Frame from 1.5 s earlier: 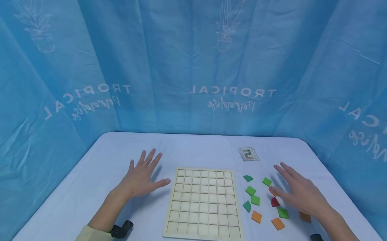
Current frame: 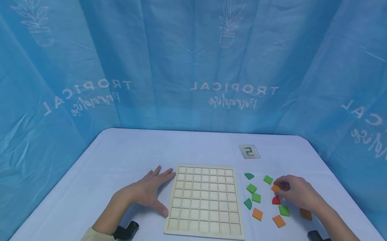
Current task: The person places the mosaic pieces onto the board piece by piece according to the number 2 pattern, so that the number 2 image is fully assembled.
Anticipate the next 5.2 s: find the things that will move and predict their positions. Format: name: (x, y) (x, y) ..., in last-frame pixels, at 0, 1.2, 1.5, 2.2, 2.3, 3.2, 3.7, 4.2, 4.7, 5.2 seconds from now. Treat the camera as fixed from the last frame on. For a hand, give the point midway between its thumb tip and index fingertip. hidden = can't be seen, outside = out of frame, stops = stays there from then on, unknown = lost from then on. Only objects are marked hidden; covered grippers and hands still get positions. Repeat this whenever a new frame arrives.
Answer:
orange square tile: (275, 189) (267, 182) (263, 179) (252, 176) (250, 175) (236, 173) (228, 173) (220, 173) (214, 172) (206, 172)
right hand: (268, 189) (258, 181) (255, 178) (245, 174) (243, 174) (231, 173) (222, 172) (215, 172) (208, 171) (200, 172)

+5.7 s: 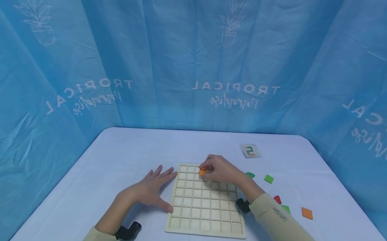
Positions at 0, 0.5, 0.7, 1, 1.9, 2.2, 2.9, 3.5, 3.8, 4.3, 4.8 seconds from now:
right hand: (197, 172) (193, 175) (192, 176) (193, 176) (202, 173) (207, 171) (226, 171) (242, 171) (251, 170) (260, 173) (261, 177)

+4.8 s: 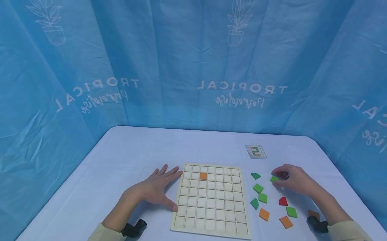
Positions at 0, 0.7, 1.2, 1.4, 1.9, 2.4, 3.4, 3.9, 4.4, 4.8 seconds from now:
light green square tile: (275, 179) (275, 180) (273, 178) (271, 177) (265, 174) (256, 171) (237, 170) (227, 171) (218, 171) (212, 174)
right hand: (266, 178) (265, 180) (264, 178) (262, 177) (257, 174) (249, 171) (230, 170) (221, 170) (212, 171) (206, 175)

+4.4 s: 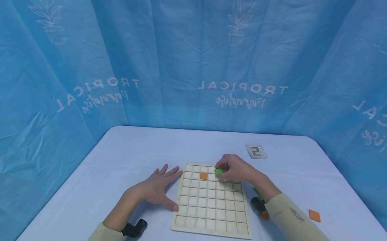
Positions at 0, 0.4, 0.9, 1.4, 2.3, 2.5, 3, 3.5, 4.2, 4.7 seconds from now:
light green square tile: (219, 171) (213, 173) (211, 176) stops
dark green quarter-circle tile: (256, 175) (256, 175) (256, 175) (256, 175) (256, 175) (256, 175) (256, 175) (255, 176) (251, 175) (242, 173)
right hand: (212, 171) (206, 175) (205, 177) (206, 176) (230, 167) (237, 168) (246, 173) (247, 178) (244, 175) (235, 173)

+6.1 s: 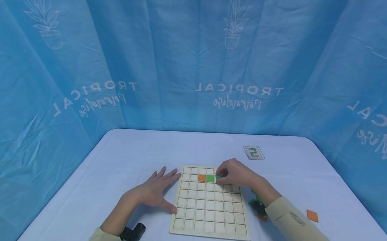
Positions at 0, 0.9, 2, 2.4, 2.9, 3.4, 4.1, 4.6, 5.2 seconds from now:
light green square tile: (256, 190) (256, 190) (256, 190) (256, 190) (256, 188) (257, 188) (245, 183) (235, 183) (225, 183)
right hand: (212, 179) (215, 174) (237, 178) (244, 183) (247, 188) (250, 189) (239, 182) (228, 183) (218, 184)

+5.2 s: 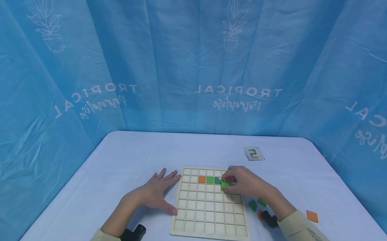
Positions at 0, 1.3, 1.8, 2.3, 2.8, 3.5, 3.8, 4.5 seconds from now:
right hand: (218, 185) (214, 187) (223, 185) (233, 186) (241, 194) (243, 204) (244, 206) (241, 203)

